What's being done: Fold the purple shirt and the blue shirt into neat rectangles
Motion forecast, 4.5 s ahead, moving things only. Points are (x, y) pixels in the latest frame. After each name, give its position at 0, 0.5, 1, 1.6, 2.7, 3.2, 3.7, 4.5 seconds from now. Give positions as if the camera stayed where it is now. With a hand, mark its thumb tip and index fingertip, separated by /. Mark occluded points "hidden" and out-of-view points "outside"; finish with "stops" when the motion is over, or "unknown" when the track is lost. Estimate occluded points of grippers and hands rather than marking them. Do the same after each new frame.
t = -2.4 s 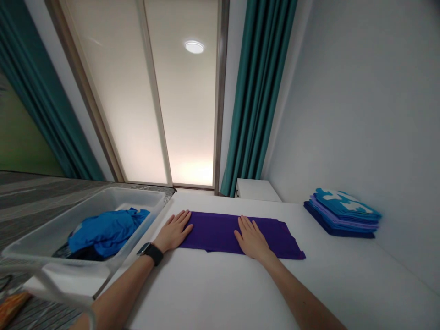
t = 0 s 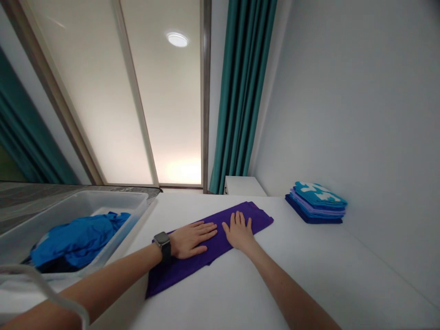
left hand: (208, 248)/(220, 232) (227, 253)/(222, 233) (212, 244)/(221, 232) (208, 238)/(213, 223) (206, 241)/(210, 223) (206, 244)/(213, 226) (207, 245)/(215, 236) (211, 283)/(208, 282)
right hand: (224, 222)/(233, 213) (221, 221)/(220, 208) (223, 225)/(223, 215) (218, 221)/(218, 209) (218, 237)/(220, 222) (218, 241)/(220, 224) (219, 244)/(216, 229) (222, 262)/(223, 263)

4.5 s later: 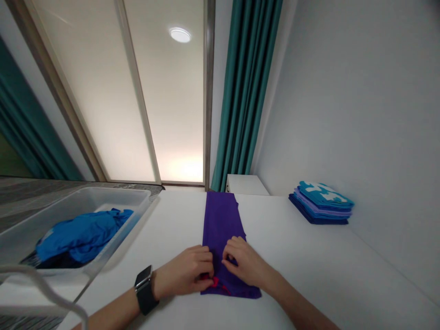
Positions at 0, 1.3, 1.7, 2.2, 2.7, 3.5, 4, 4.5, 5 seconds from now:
purple shirt: (224, 236) (225, 237) (224, 236) (210, 242) (202, 239) (217, 230) (220, 230) (221, 202) (223, 212)
left hand: (213, 283)/(210, 282) (207, 288)/(215, 287) (214, 297)/(218, 290) (186, 290)/(181, 295) (173, 256)/(168, 263) (176, 217)/(179, 217) (179, 212)/(181, 211) (179, 187)/(181, 187) (174, 220)/(180, 220)
right hand: (225, 262)/(226, 263) (236, 270)/(231, 276) (245, 253)/(237, 258) (217, 212)/(215, 206) (220, 218)/(226, 207) (255, 217)/(251, 212) (256, 216)/(254, 217) (261, 193)/(260, 194) (267, 226)/(261, 225)

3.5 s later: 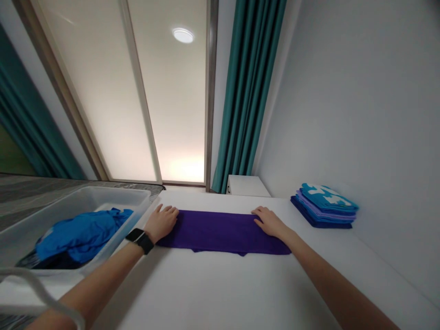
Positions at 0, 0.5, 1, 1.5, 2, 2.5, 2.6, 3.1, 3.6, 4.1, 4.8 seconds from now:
purple shirt: (217, 232) (219, 232) (221, 204) (223, 215) (223, 215) (222, 220) (222, 223) (222, 240) (220, 240) (223, 239) (224, 240)
left hand: (175, 218)/(179, 218) (178, 213)/(181, 212) (179, 188)/(181, 188) (174, 222)/(179, 222) (214, 213)/(218, 204) (218, 218)/(220, 209) (218, 223)/(220, 212) (217, 239)/(219, 223) (203, 230)/(205, 218) (202, 218)/(205, 211) (200, 216)/(205, 216)
right hand: (255, 220)/(251, 214) (257, 219)/(255, 219) (262, 195)/(261, 197) (268, 229)/(261, 228) (230, 212)/(229, 204) (224, 216)/(227, 207) (224, 221)/(228, 210) (225, 238)/(228, 223) (226, 237)/(228, 223) (248, 222)/(247, 220) (252, 222)/(244, 220)

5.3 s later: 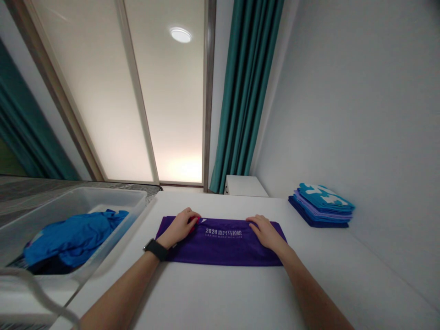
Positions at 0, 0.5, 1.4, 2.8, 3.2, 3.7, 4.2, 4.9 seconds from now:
left hand: (199, 217)/(202, 220) (202, 222)/(201, 224) (200, 223)/(200, 225) (203, 221)/(200, 227) (201, 217)/(198, 224) (194, 216)/(189, 223) (194, 214)/(191, 214) (214, 237)/(217, 222)
right hand: (250, 224)/(245, 222) (246, 224)/(243, 223) (254, 226)/(244, 223) (245, 224)/(244, 228) (244, 223)/(242, 225) (248, 219)/(245, 221) (250, 218)/(248, 216) (236, 233)/(241, 219)

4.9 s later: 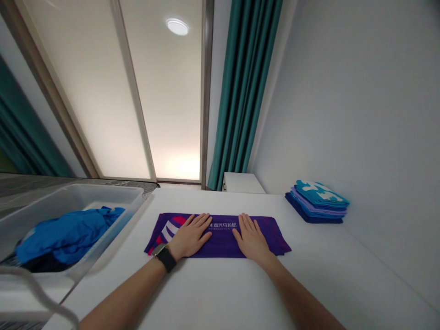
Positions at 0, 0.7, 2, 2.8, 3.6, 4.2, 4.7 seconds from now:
left hand: (211, 234)/(215, 219) (205, 233)/(208, 218) (227, 255)/(230, 233) (207, 245)/(213, 231) (202, 239)/(210, 234) (202, 233)/(211, 222) (212, 210)/(214, 203)
right hand: (234, 229)/(238, 216) (237, 224)/(241, 212) (235, 209)/(237, 201) (217, 208)/(220, 198) (212, 220)/(213, 209) (211, 258)/(206, 235) (207, 273)/(202, 245)

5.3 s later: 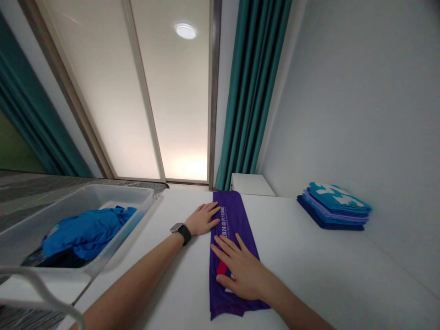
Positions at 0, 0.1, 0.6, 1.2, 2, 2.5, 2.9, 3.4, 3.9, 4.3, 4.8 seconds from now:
left hand: (220, 221)/(222, 208) (219, 224)/(222, 211) (216, 237)/(220, 221) (217, 266)/(223, 236) (216, 301)/(223, 299) (223, 298)/(235, 277) (228, 275)/(233, 276) (227, 286)/(219, 302) (222, 226)/(220, 237) (215, 218)/(214, 222) (212, 221)/(213, 217)
right hand: (216, 280)/(210, 247) (216, 281)/(210, 247) (217, 281)/(212, 249) (221, 288)/(220, 244) (234, 306)/(232, 301) (236, 275)/(232, 277) (236, 289)/(230, 271) (245, 294)/(241, 294) (234, 235)/(239, 240) (229, 223)/(230, 224) (226, 221)/(230, 223)

